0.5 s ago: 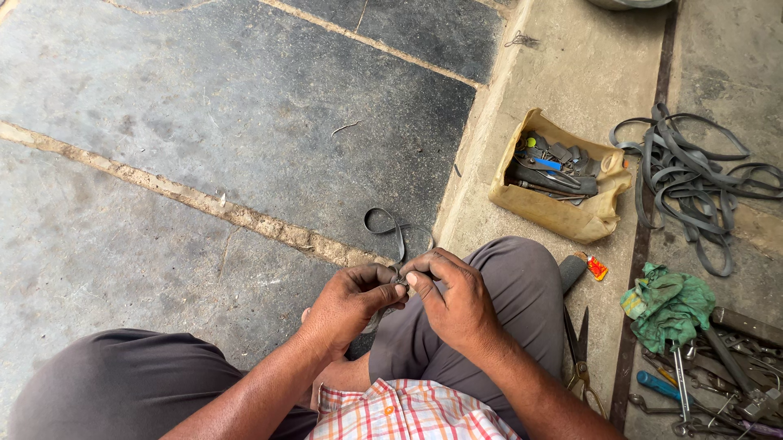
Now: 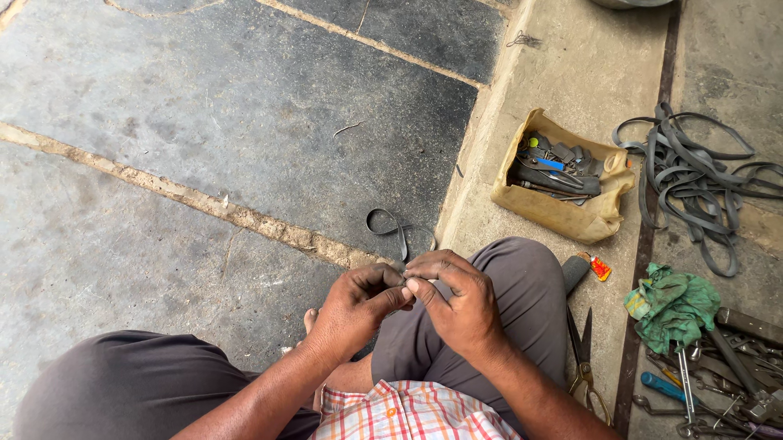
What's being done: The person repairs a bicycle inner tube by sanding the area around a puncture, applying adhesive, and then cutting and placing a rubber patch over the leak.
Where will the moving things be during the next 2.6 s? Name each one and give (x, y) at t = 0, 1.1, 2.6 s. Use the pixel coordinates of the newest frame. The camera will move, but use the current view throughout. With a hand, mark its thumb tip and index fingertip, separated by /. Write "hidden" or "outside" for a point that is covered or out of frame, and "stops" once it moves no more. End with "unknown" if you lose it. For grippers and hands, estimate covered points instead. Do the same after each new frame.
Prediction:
left hand: (408, 292)/(406, 294) (396, 292)/(396, 250) (376, 290)/(383, 235)
right hand: (409, 282)/(413, 272) (425, 254)/(402, 278) (399, 274)/(389, 277)

